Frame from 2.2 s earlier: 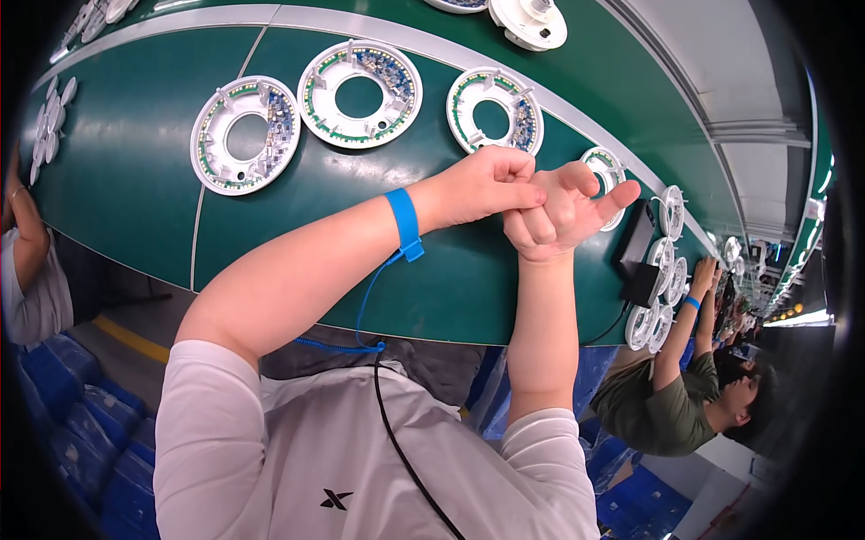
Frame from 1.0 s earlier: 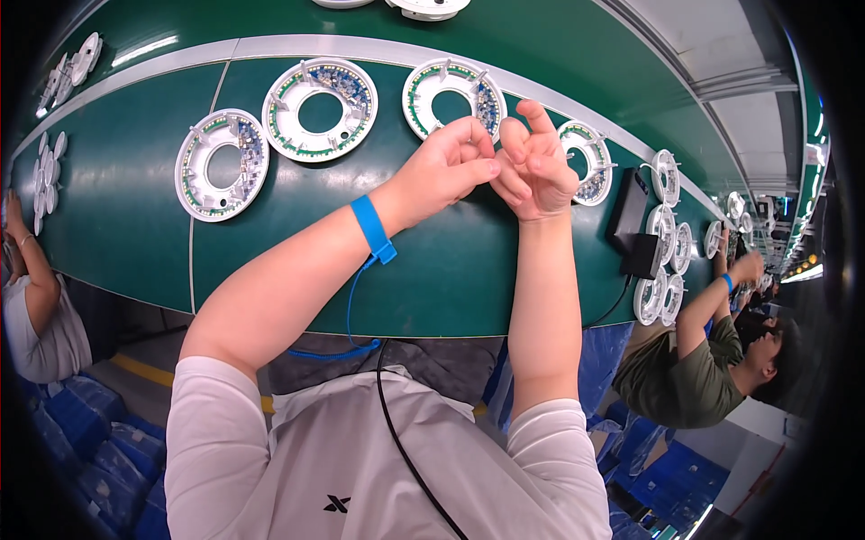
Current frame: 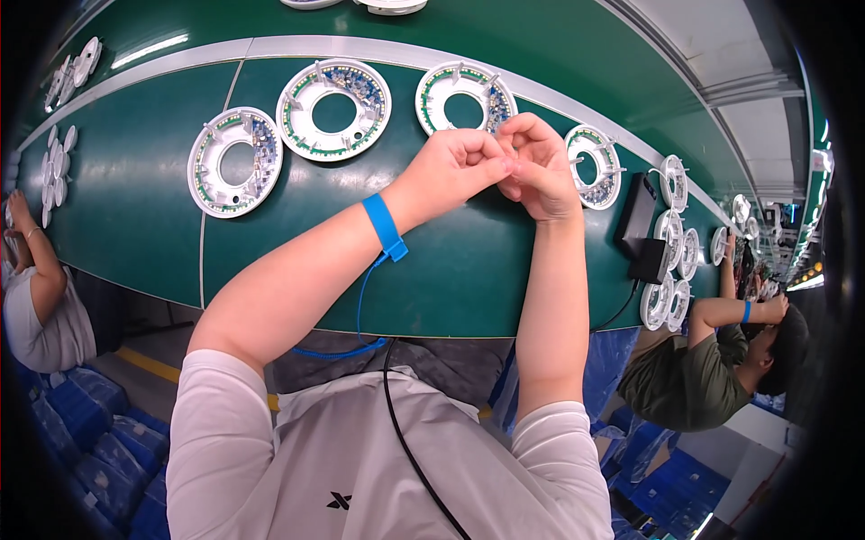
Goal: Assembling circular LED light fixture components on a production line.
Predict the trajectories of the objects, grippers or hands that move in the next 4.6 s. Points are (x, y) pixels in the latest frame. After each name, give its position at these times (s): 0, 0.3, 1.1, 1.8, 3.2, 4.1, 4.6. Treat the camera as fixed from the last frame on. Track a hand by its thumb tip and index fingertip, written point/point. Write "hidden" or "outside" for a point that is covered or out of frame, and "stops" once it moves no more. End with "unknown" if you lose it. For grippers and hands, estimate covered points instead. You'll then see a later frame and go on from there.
left hand: (509, 163)/(507, 169) (513, 162)/(506, 172) (512, 200)/(535, 176) (505, 202)/(518, 188) (496, 218)/(455, 196) (501, 201)/(475, 208) (501, 210)/(481, 216)
right hand: (513, 163)/(505, 126) (511, 163)/(500, 130) (477, 181)/(461, 143) (468, 187)/(450, 146) (490, 211)/(472, 169) (500, 195)/(464, 146) (501, 193)/(470, 158)

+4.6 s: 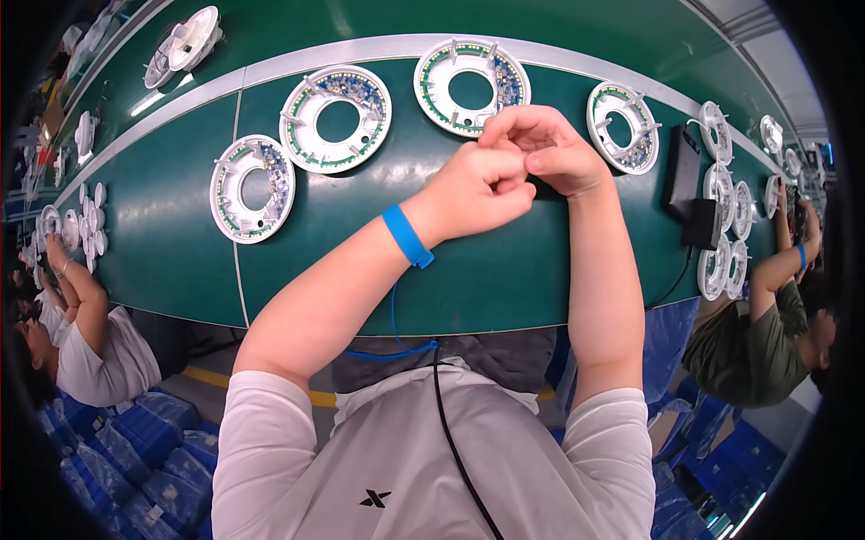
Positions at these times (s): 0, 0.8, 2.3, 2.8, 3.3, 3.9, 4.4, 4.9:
left hand: (528, 191)/(508, 201) (516, 202)/(524, 194) (525, 203)/(520, 188) (522, 195)/(532, 176) (517, 191)/(521, 178) (513, 196)/(519, 186) (515, 196)/(510, 188) (512, 146)/(499, 133)
right hand: (522, 174)/(483, 142) (504, 199)/(469, 157) (505, 187)/(505, 170) (501, 174)/(503, 166) (493, 166)/(494, 153) (493, 169)/(495, 155) (500, 165)/(512, 149) (631, 100)/(540, 78)

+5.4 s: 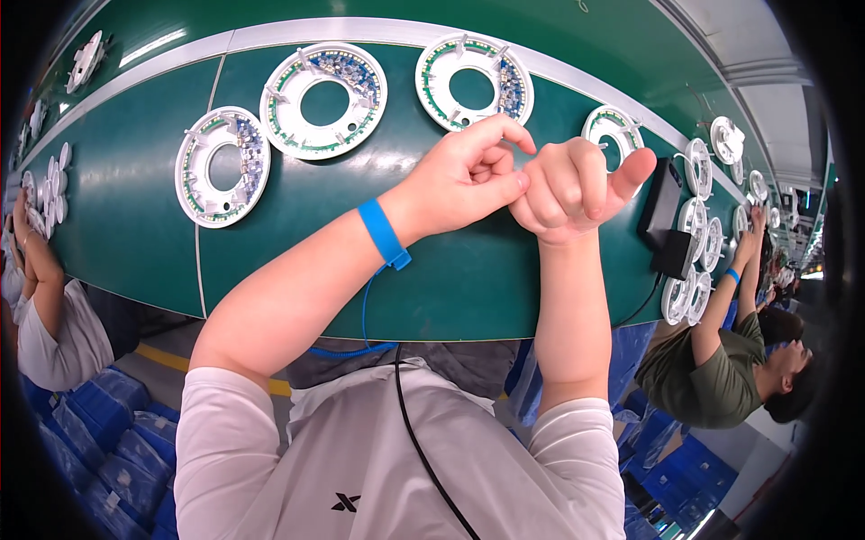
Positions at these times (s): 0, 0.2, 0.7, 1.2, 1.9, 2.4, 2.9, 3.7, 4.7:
white LED ring housing: (612, 139) (612, 139) (612, 139) (612, 139) (612, 139) (612, 139) (612, 139) (612, 139) (664, 157)
white round base with wires: (726, 139) (726, 139) (726, 139) (726, 139) (726, 139) (726, 139) (726, 139) (726, 139) (681, 89)
left hand: (522, 182)/(524, 162) (503, 173)/(488, 172) (465, 131)/(525, 121) (517, 174)/(529, 134) (524, 227)/(555, 172) (531, 254)/(573, 209) (514, 243)/(567, 216) (480, 177)/(482, 181) (594, 157)/(604, 83)
right hand: (663, 154)/(598, 216) (660, 152)/(594, 203) (612, 105)/(535, 106) (632, 145)/(508, 184) (693, 241)/(608, 253) (693, 257)/(613, 249) (677, 224)/(608, 239) (642, 131)/(610, 147) (679, 95)/(677, 101)

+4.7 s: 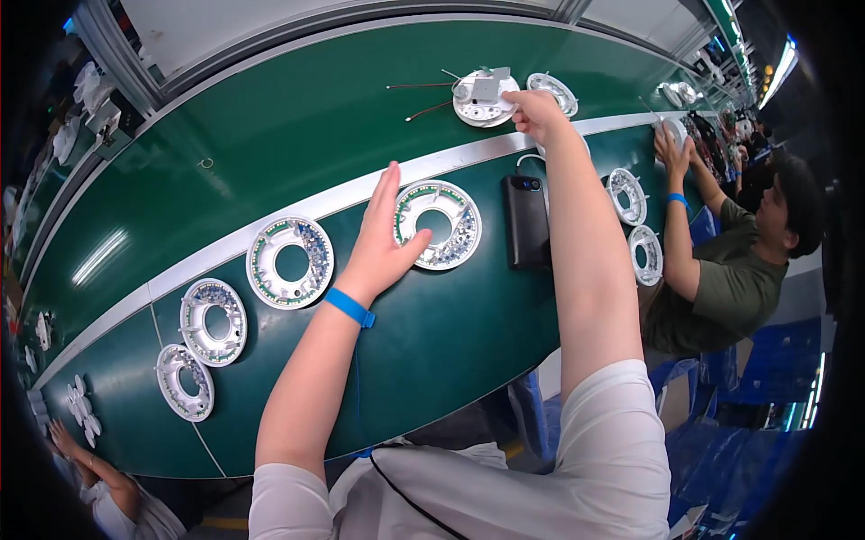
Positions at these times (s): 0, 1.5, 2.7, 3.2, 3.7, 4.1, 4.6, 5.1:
white LED ring housing: (437, 224) (389, 374) (396, 374) (407, 375) (415, 375) (417, 376) (411, 376) (406, 377)
white round base with wires: (485, 97) (445, 338) (427, 339) (427, 336) (427, 333) (428, 333) (431, 336) (435, 331)
left hand: (426, 237)/(396, 169) (380, 429)/(347, 366) (377, 430)/(349, 365) stops
right hand: (502, 95)/(506, 101) (483, 351)/(475, 348) (420, 356)/(422, 355) (406, 361)/(413, 364) (408, 361)/(413, 363) (408, 363)/(412, 366) (400, 366)/(409, 368) (393, 366)/(404, 359)

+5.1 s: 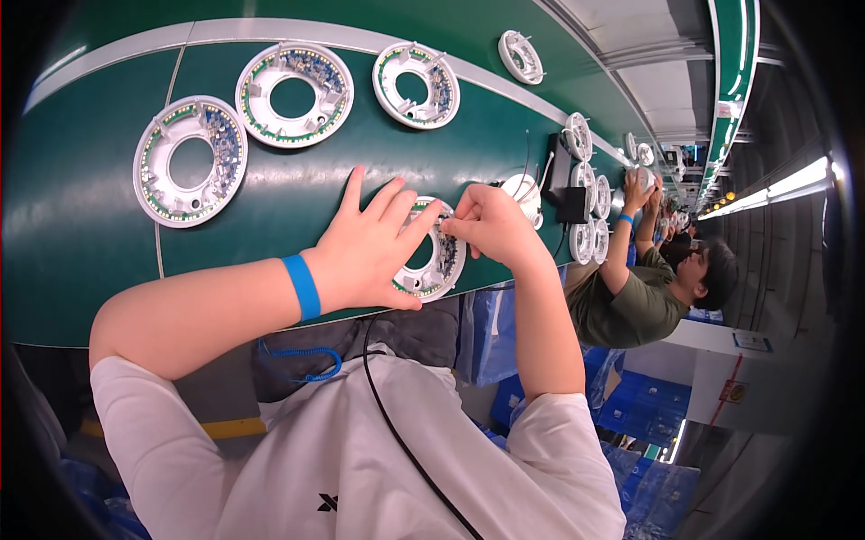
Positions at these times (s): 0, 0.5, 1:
right hand: (447, 226)/(463, 222) (530, 63)/(531, 64) (529, 70)/(531, 73)

